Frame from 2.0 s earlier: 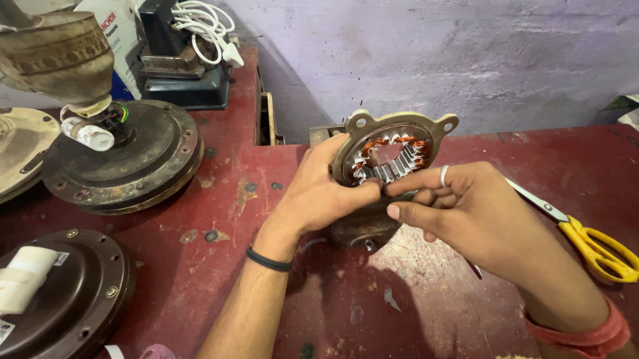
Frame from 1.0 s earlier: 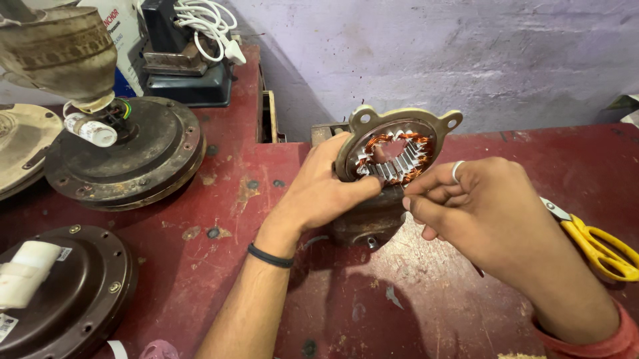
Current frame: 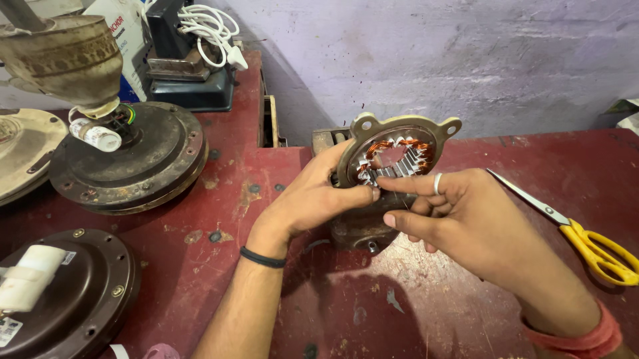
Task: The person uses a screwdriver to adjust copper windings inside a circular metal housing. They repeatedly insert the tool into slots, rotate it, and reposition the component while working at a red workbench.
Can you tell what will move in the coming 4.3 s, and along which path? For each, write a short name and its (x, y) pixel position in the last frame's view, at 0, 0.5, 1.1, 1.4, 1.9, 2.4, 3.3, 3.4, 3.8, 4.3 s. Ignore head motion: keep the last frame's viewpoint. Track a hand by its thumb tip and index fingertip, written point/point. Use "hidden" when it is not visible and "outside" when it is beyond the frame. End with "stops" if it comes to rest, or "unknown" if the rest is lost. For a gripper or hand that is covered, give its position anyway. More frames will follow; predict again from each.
circular metal stator housing with copper windings: (393, 156) (393, 156) (389, 155) (389, 155) (383, 156) (383, 168) (379, 169) (376, 172) stops
left hand: (375, 195)/(382, 152) (382, 192)/(388, 146) (377, 187)/(382, 138) (377, 187)/(379, 137) (382, 184)/(371, 146) (382, 197)/(374, 160) (373, 207)/(365, 165) (373, 206)/(368, 168) (369, 205)/(357, 171) (371, 203)/(359, 167)
right hand: (393, 222)/(384, 189) (427, 189)/(423, 181) (392, 184)/(400, 136) (389, 184)/(400, 135) (388, 185)/(397, 140) (390, 198)/(396, 153) (387, 198)/(391, 159) (385, 200)/(386, 162) (385, 201)/(385, 159) (376, 200)/(374, 153)

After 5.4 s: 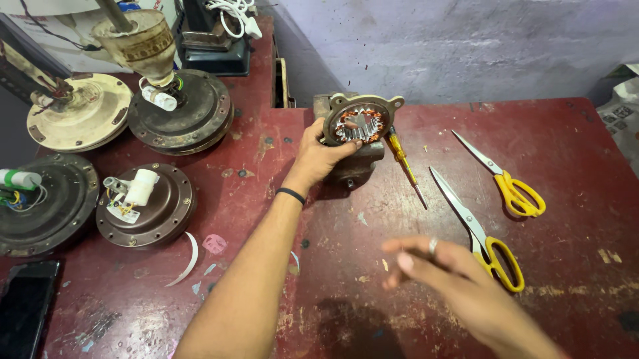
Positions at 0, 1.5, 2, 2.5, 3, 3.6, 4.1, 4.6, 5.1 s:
left hand: (358, 146)/(353, 128) (362, 142)/(353, 125) (351, 142)/(353, 127) (354, 143)/(352, 127) (354, 148)/(352, 119) (341, 142)/(354, 127) (357, 145)/(359, 120) (353, 143)/(357, 120) (358, 141)/(355, 119)
right hand: (407, 262)/(391, 254) (370, 165)/(369, 161) (370, 135)/(373, 127) (356, 129)/(361, 121) (373, 139)/(378, 133) (370, 138)/(375, 133) (369, 139)/(371, 133) (365, 136)/(373, 137) (366, 137)/(388, 132)

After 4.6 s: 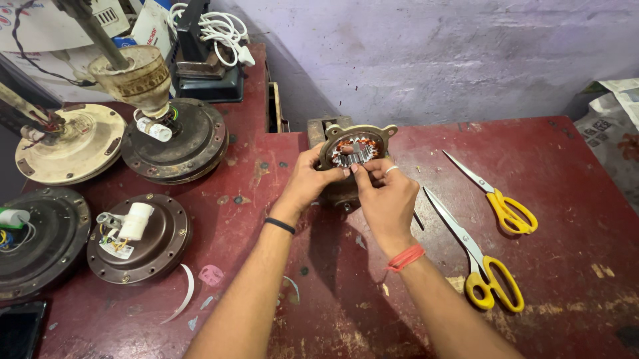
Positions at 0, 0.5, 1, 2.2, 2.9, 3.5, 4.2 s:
left hand: (346, 173)/(349, 151) (350, 170)/(347, 149) (348, 169)/(346, 150) (349, 175)/(346, 150) (350, 171)/(342, 153) (347, 173)/(339, 160) (344, 175)/(344, 155)
right hand: (358, 167)/(366, 168) (358, 167)/(380, 162) (359, 174)/(366, 170) (361, 165)/(372, 128) (358, 170)/(361, 137) (354, 172)/(358, 142) (353, 173)/(359, 142)

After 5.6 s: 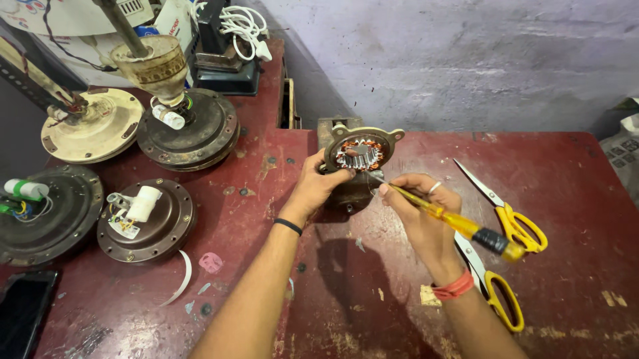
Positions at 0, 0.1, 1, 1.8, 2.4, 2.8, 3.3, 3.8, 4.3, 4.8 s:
yellow-handled screwdriver: (447, 216) (445, 211) (448, 188) (449, 168) (431, 212) (414, 220) (418, 231) (503, 242) (404, 207) (404, 208)
right hand: (386, 188)/(390, 183) (381, 188)/(383, 185) (382, 172)/(387, 176) (385, 164)/(390, 169) (375, 186)/(382, 182) (372, 191)/(380, 189) (376, 196)/(385, 194) (444, 194)/(444, 196) (405, 215)/(417, 199) (362, 175)/(356, 151)

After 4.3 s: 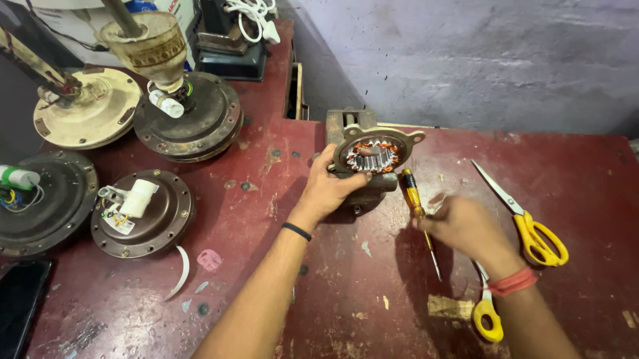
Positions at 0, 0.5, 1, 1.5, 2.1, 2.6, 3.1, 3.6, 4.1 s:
right hand: (418, 221)/(432, 204) (375, 177)/(370, 151) (375, 177)/(371, 151) (375, 175)/(371, 153) (389, 208)/(391, 204) outside outside outside (524, 304)/(563, 221)

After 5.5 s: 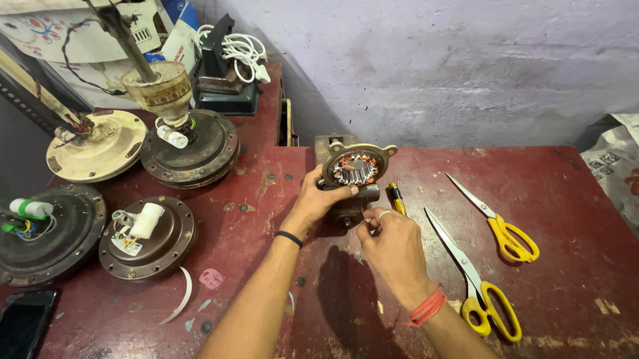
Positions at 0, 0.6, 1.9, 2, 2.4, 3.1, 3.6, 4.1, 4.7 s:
right hand: (363, 224)/(367, 212) (365, 182)/(367, 176) (360, 182)/(365, 181) (359, 182)/(364, 181) (360, 182)/(364, 177) (360, 191)/(364, 192) (361, 190)/(365, 186) (364, 192)/(368, 189) (362, 185)/(373, 192)

